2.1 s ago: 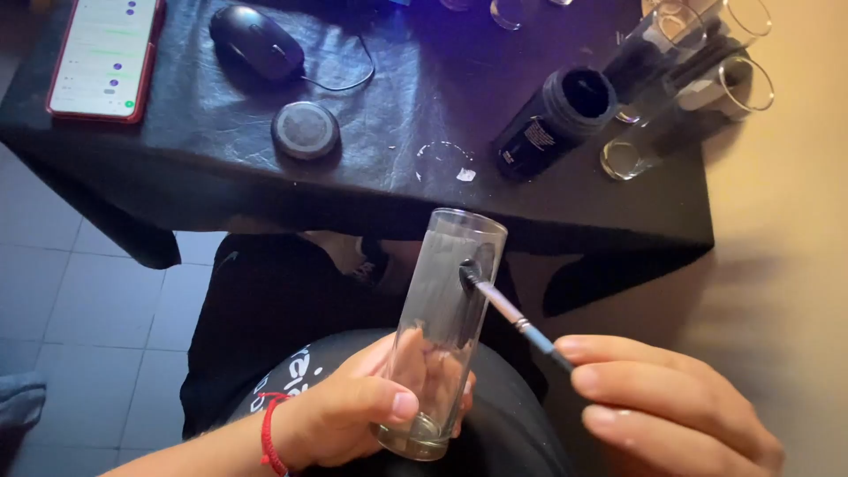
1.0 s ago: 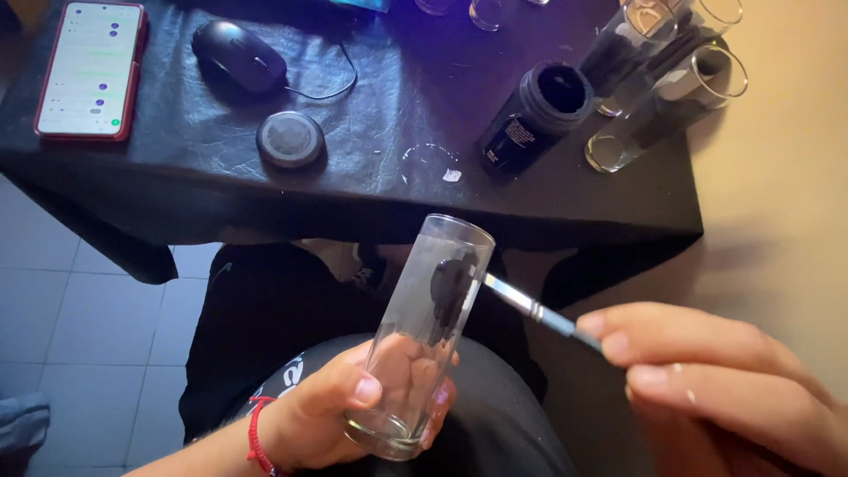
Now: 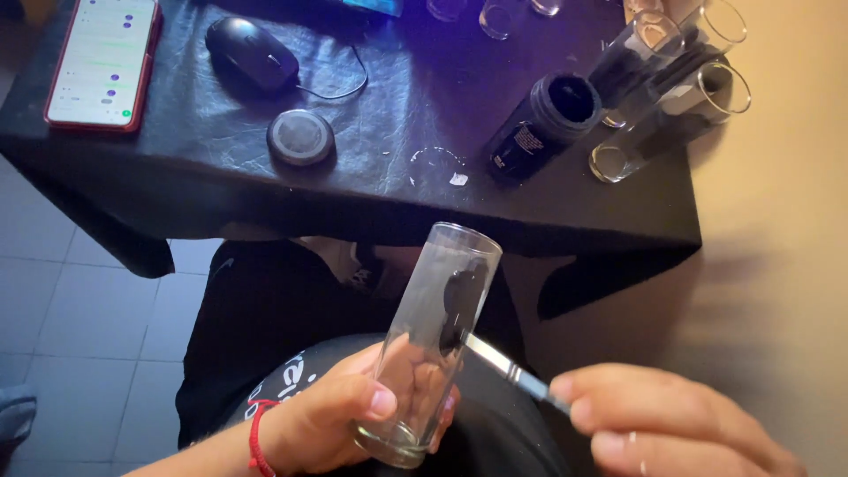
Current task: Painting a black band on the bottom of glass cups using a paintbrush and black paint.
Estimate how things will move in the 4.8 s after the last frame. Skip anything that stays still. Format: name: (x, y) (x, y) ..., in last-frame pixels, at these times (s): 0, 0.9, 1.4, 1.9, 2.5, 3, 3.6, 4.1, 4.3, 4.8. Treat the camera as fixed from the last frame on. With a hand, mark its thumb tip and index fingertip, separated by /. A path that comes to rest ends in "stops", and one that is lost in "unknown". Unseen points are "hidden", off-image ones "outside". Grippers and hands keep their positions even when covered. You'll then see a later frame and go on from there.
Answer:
paintbrush: (541, 390) (540, 386) (533, 393) (591, 363) (560, 362) (543, 408) (551, 390) (579, 391) (531, 354) (515, 395)
left hand: (394, 406)/(459, 377) (436, 409)/(467, 351) (451, 416)/(464, 358) (430, 424)/(463, 373) (416, 413)/(475, 364) (406, 408)/(458, 378) (441, 426)/(456, 366) (444, 419)/(449, 355) (451, 419)/(441, 339) (448, 416)/(435, 344)
right hand: outside/(594, 468) outside/(613, 449) outside/(596, 469) outside/(684, 435) (626, 455)/(617, 425) outside/(615, 476) outside/(623, 459) outside/(681, 466) (613, 468)/(583, 422) outside/(573, 452)

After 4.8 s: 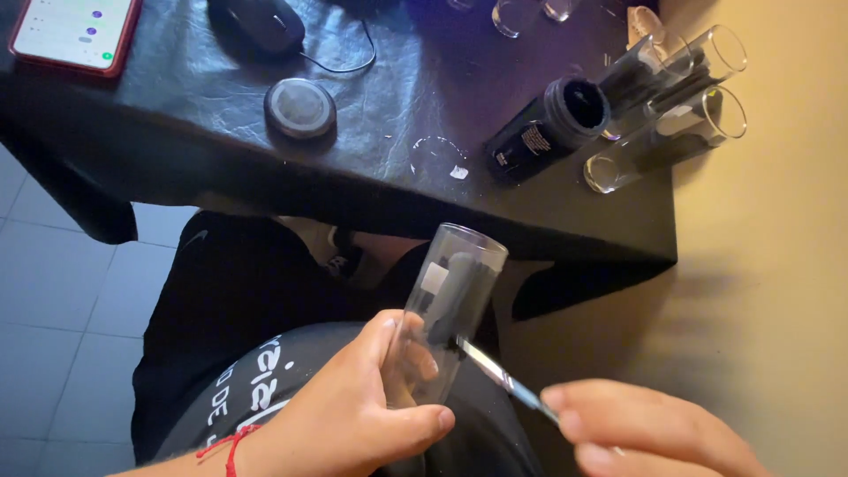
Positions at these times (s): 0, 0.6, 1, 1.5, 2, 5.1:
tall glass with black band: (441, 331) (448, 331) (445, 328) (451, 327) (448, 333) (417, 339)
paintbrush: (526, 396) (548, 398) (518, 356) (543, 379) (647, 304) (644, 378)
left hand: (449, 413)/(434, 339) (454, 418)/(433, 343) (450, 422)/(430, 326) (453, 424)/(432, 327) (445, 430)/(431, 329) (371, 404)/(422, 374)
right hand: outside/(584, 457) outside/(597, 439) (554, 470)/(550, 400) outside/(604, 431) (691, 312)/(698, 310) outside/(774, 414)

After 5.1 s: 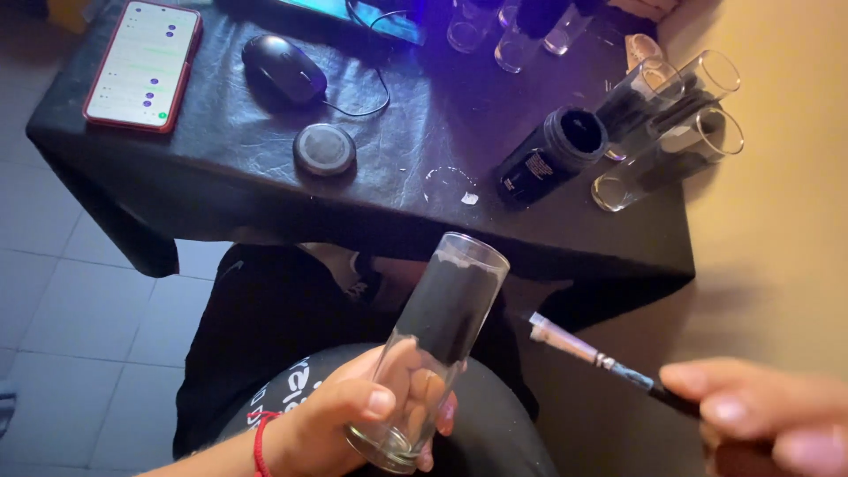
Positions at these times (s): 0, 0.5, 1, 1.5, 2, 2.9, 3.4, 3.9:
tall glass with black band: (429, 350) (421, 355) (428, 362) (432, 360) (442, 358) (449, 351) (446, 351) (454, 354)
paintbrush: (639, 380) (642, 321) (638, 311) (620, 323) (640, 275) (623, 267) (663, 221) (680, 228)
left hand: (389, 406)/(436, 383) (364, 389)/(458, 385) (390, 414)/(410, 428) (414, 421)/(456, 377) (434, 439)/(453, 386) (452, 431)/(463, 370) (446, 436)/(470, 356) (448, 447)/(468, 377)
right hand: (833, 448)/(757, 408) (631, 327)/(690, 287) (666, 320)/(735, 268) (609, 317)/(647, 272) (659, 271)/(699, 226) (609, 267)/(632, 209) (663, 232)/(686, 162) (661, 237)/(685, 174)

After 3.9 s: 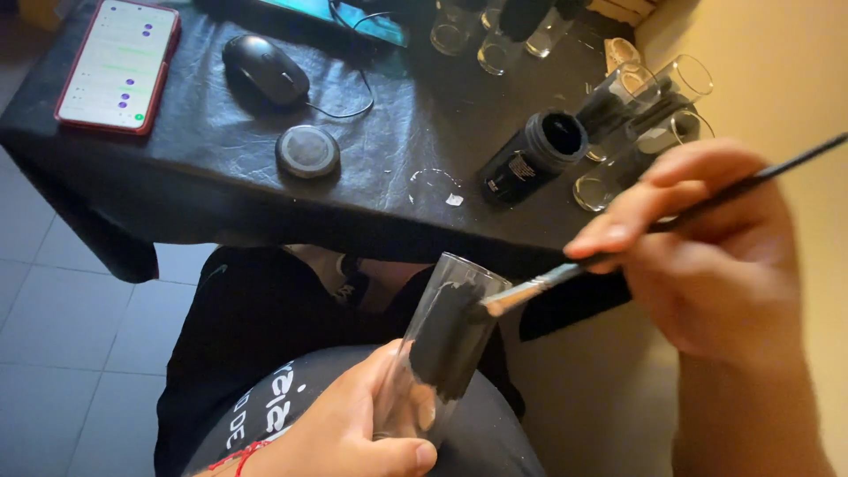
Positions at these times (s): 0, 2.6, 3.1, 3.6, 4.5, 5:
tall glass with black band: (440, 355) (589, 31) stops
paintbrush: (656, 228) hidden hidden (814, 212) hidden hidden
left hand: (435, 448)/(455, 377) (576, 77)/(577, 20) (497, 114)/(509, 88) (539, 183)/(533, 106) (622, 48)/(643, 33) (726, 24)/(733, 62)

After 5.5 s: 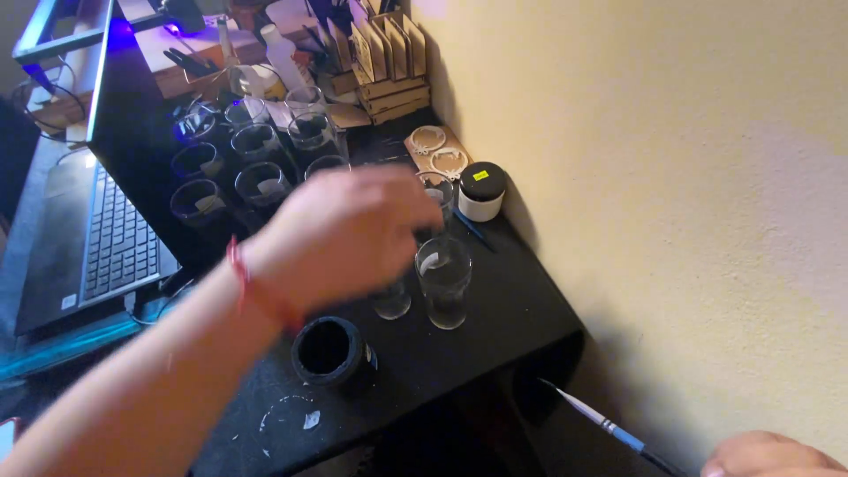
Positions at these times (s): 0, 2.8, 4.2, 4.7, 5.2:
tall glass with black band: (444, 282) outside outside outside outside
paintbrush: hidden (376, 321) outside outside outside
left hand: (398, 232)/(431, 225) outside outside outside outside

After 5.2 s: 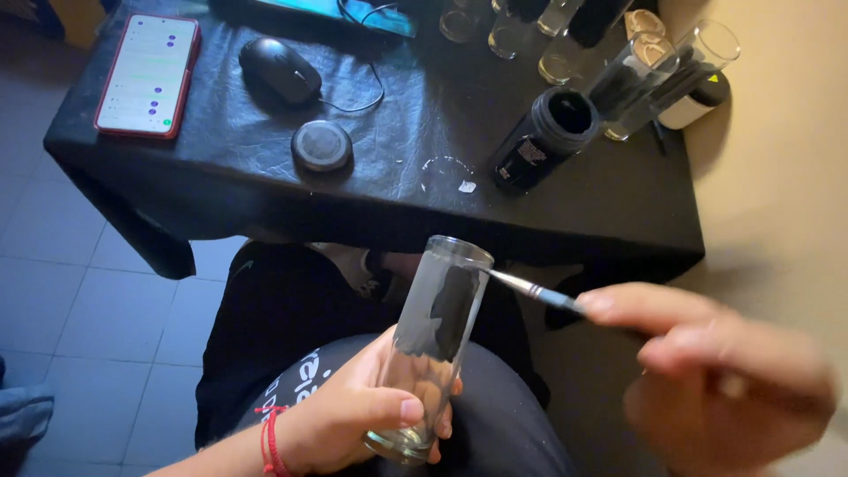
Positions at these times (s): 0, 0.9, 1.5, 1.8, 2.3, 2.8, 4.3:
tall glass with black band: (429, 347) (425, 349) (422, 344) (424, 340) (417, 330) (419, 333) (418, 340)
paintbrush: (616, 322) (520, 366) (567, 401) (843, 107) (639, 55) (682, 54) (631, 59)
left hand: (419, 405)/(451, 343) (414, 408)/(449, 347) (412, 403)/(447, 343) (432, 420)/(444, 344) (438, 330)/(431, 324) (427, 339)/(435, 317) (411, 388)/(436, 320)
right hand: (638, 345)/(644, 352) outside/(598, 463) (660, 472)/(621, 426) outside (609, 71)/(615, 68) (667, 45)/(676, 46) (596, 71)/(604, 79)

